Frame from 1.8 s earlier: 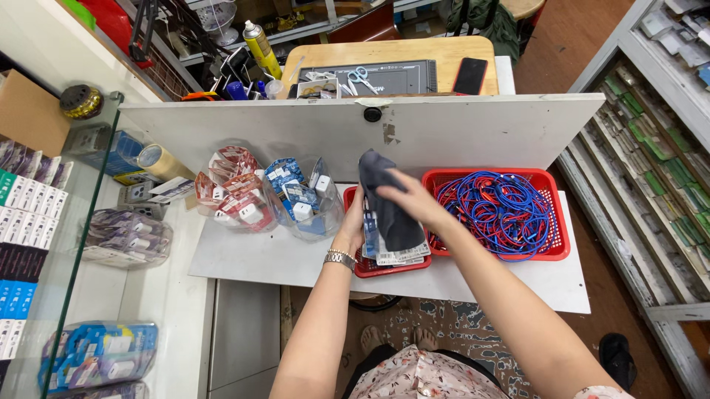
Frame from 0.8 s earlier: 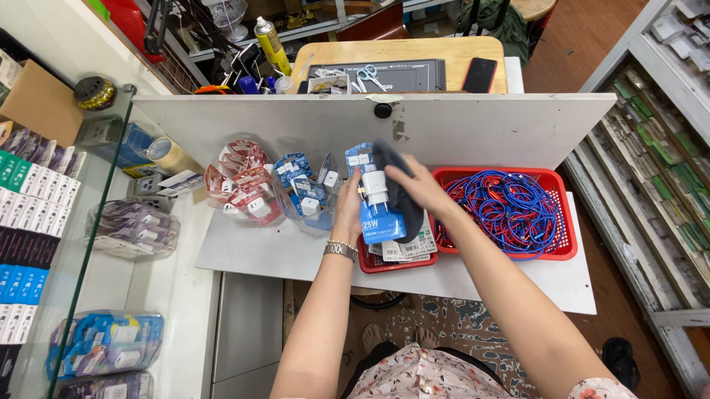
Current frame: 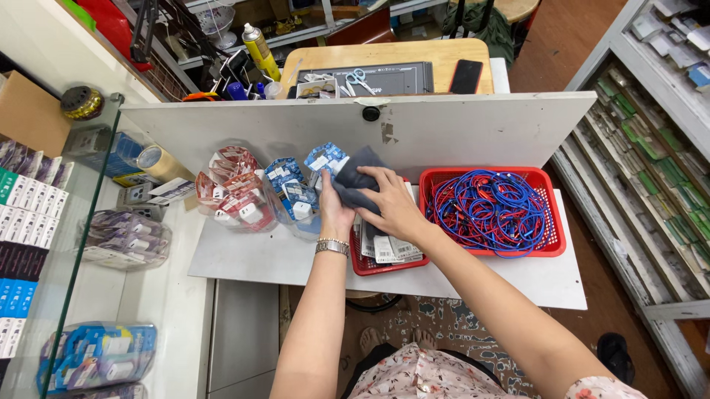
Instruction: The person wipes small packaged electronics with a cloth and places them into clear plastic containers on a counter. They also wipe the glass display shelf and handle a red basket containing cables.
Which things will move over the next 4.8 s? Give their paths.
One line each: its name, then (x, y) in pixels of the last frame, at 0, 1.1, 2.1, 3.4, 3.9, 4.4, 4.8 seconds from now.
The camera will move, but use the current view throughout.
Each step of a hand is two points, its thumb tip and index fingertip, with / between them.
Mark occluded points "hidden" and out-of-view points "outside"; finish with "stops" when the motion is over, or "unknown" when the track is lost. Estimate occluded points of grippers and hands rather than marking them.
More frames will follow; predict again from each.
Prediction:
dark gray cloth: (357, 181) (479, 193) (479, 193) (479, 193) (462, 199) (404, 177) (427, 153)
blue 25W charger pack: (336, 177) (369, 190) (314, 140) (316, 177) stops
blue 25W charger pack: hidden (407, 223) (407, 223) (407, 223) (396, 212) (409, 218) (395, 193)
left hand: (324, 169)/(348, 164) (353, 174)/(356, 177) (291, 174)/(290, 170) (354, 169)/(354, 167) (421, 216)/(393, 189) (396, 189)/(400, 180) (378, 189)/(380, 174)
right hand: (361, 214)/(353, 193) (371, 147)/(365, 147) (325, 104)/(322, 101) (368, 160)/(367, 150) (459, 226)/(461, 175) (408, 184)/(420, 151) (424, 159)/(433, 141)

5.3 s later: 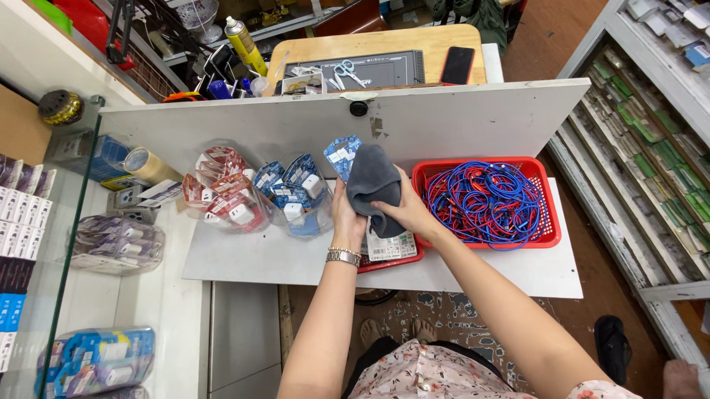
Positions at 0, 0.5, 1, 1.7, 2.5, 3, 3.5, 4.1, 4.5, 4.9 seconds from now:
dark gray cloth: (374, 186) (399, 175) (411, 169) (452, 188) (465, 193) stops
blue 25W charger pack: (354, 175) (376, 190) (387, 176) (372, 175) (330, 174) (330, 175) (326, 171) (355, 178) (345, 176) (323, 170)
left hand: (349, 180)/(348, 166) (363, 183)/(368, 172) (389, 169)/(371, 154) (379, 170)/(358, 161) (321, 165)/(296, 166) (325, 160)/(314, 161) (325, 157)/(288, 163) (328, 170)/(340, 169) (313, 172)/(319, 173) (317, 160)/(297, 164)
right hand: (373, 206)/(388, 164) (396, 173)/(400, 161) (411, 155)/(385, 161) (452, 204)/(474, 167) (364, 192)/(356, 185) (364, 193)/(357, 190) (361, 191)/(357, 185) (377, 172)/(367, 176) (366, 182)/(359, 177) (372, 178)/(366, 168)

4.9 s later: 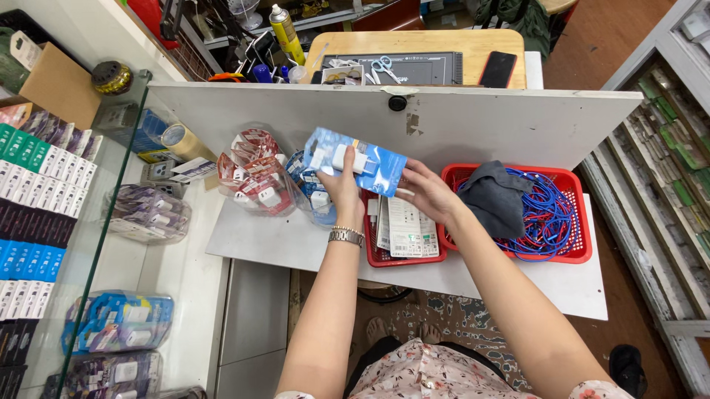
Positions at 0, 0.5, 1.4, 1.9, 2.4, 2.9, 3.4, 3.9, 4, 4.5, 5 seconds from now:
dark gray cloth: (494, 198) (494, 198) (494, 198) (494, 198) (494, 198) (494, 198) (494, 198) (494, 198) (494, 198) (445, 163) (408, 181)
blue 25W charger pack: (355, 162) (348, 150) (303, 160) (289, 145) (308, 142) (313, 147) (325, 170) hidden hidden hidden hidden
blue 25W charger pack: (412, 227) (412, 227) (412, 227) (412, 227) (412, 227) (412, 227) (412, 227) (412, 227) (415, 219) (425, 204) (386, 185)
left hand: (351, 151)/(329, 154) (358, 165)/(328, 127) (302, 198)/(303, 192) (310, 197)/(305, 190) (313, 201)/(307, 191) (307, 193)/(297, 177) (308, 180)/(286, 158) (404, 193)/(394, 179) (404, 208)/(388, 185) (415, 195)/(416, 185) (370, 179)/(373, 168)
right hand: (404, 173)/(398, 163) (357, 128)/(354, 122) (314, 132)/(316, 134) (307, 119)/(308, 122) (325, 120)/(326, 123) (322, 140)/(321, 135) (347, 148)/(345, 143) (446, 170)/(452, 151) (463, 188)/(479, 154) (461, 177)/(455, 144) (436, 194)/(425, 173)

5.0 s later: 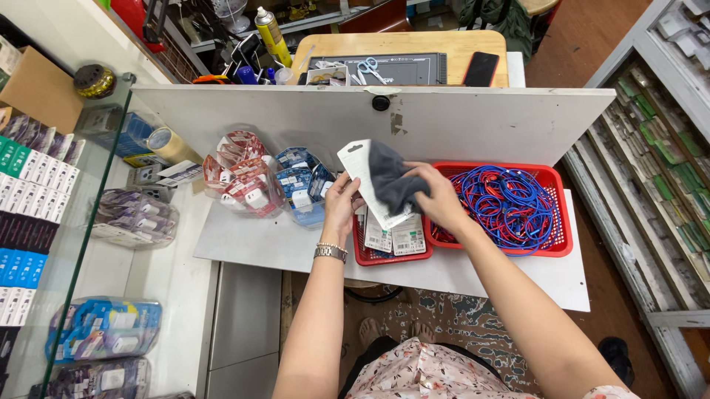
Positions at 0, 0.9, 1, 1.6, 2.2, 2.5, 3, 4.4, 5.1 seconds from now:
dark gray cloth: (393, 180) (403, 189) (393, 178) (379, 151) (366, 187) (411, 173) (412, 194) (412, 194) (413, 205)
blue 25W charger pack: (373, 184) (360, 191) (370, 199) (373, 207) (342, 179) (357, 193) (358, 197) (286, 166) hidden
left hand: (356, 178)/(359, 168) (327, 163)/(369, 162) (341, 164)/(373, 164) (349, 158)/(379, 161) (316, 176)/(347, 167) (328, 172)/(354, 166) (354, 184)/(347, 172) (276, 185)/(276, 181) (368, 194)/(359, 195)
right hand: (420, 192)/(409, 172) (398, 191)/(407, 171) (387, 179)/(397, 160) (373, 174)/(376, 162) (375, 216)/(375, 202) (415, 189)/(416, 171) (363, 161)/(363, 159) (286, 154)/(282, 146) (393, 194)/(400, 153)

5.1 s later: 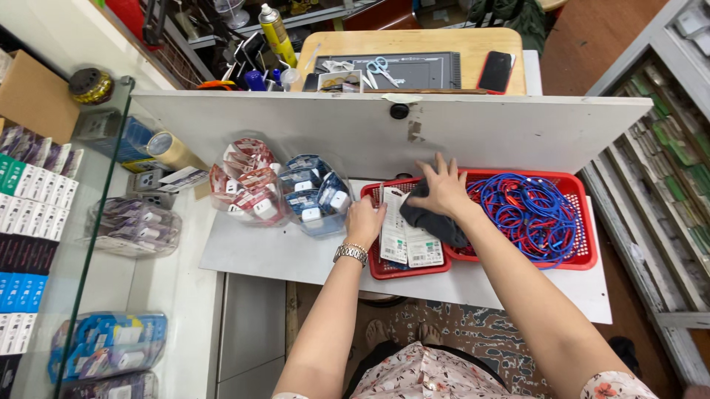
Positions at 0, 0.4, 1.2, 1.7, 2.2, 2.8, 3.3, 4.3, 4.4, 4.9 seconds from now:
dark gray cloth: (433, 216) (424, 200) (414, 192) (407, 186) (409, 186) (437, 165) (417, 197) (422, 208) stops
blue 25W charger pack: (386, 219) (375, 199) (361, 164) (370, 173) (374, 180) (379, 190) (365, 186) (319, 165) (313, 179) (311, 198)
left hand: (384, 204)/(374, 205) (373, 196)/(371, 190) (352, 173)/(349, 170) (374, 164)/(369, 162) (375, 166)/(400, 161) (354, 168)/(385, 159) (334, 165)/(370, 152) (281, 185)/(281, 182) (287, 190)/(286, 183) (285, 193)/(280, 185)
right hand: (411, 204)/(418, 162) (439, 204)/(433, 183) (412, 208)/(421, 180) (408, 212)/(415, 174) (406, 193)/(416, 167) (437, 162)/(448, 149) (416, 208)/(423, 178) (338, 139)/(340, 134) (325, 156)/(329, 151) (311, 176)/(314, 172)

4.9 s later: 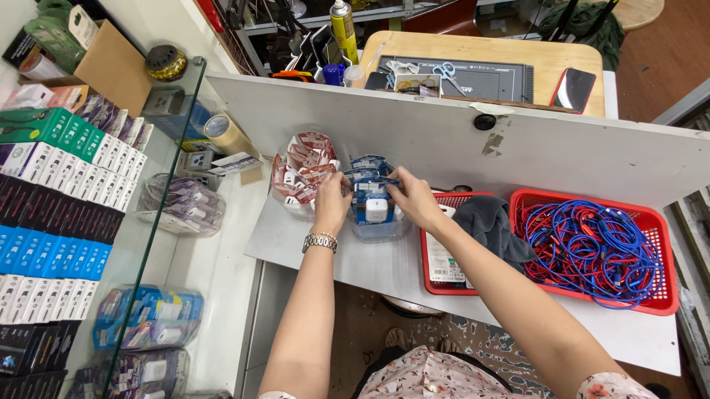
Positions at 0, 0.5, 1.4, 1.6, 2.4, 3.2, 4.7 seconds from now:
dark gray cloth: (490, 228) (490, 228) (489, 241) (515, 212) (469, 215) (464, 211) (478, 256)
blue 25W charger pack: (375, 203) (379, 210) (392, 214) (392, 214) (392, 214) (392, 214) hidden
blue 25W charger pack: (442, 250) (442, 250) (448, 245) (444, 235) (436, 223) (454, 255) (432, 228)
left hand: (351, 195)/(347, 186) (352, 193)/(351, 189) (459, 237)/(457, 223) (459, 274)/(456, 231) (449, 223)/(452, 206) (463, 237)/(466, 218) (430, 218)/(436, 211)
right hand: (389, 184)/(391, 179) (402, 197)/(401, 190) (491, 257)/(486, 224) (524, 223)/(529, 196) (465, 213)/(483, 192) (461, 212)/(471, 185) (470, 213)/(479, 190)

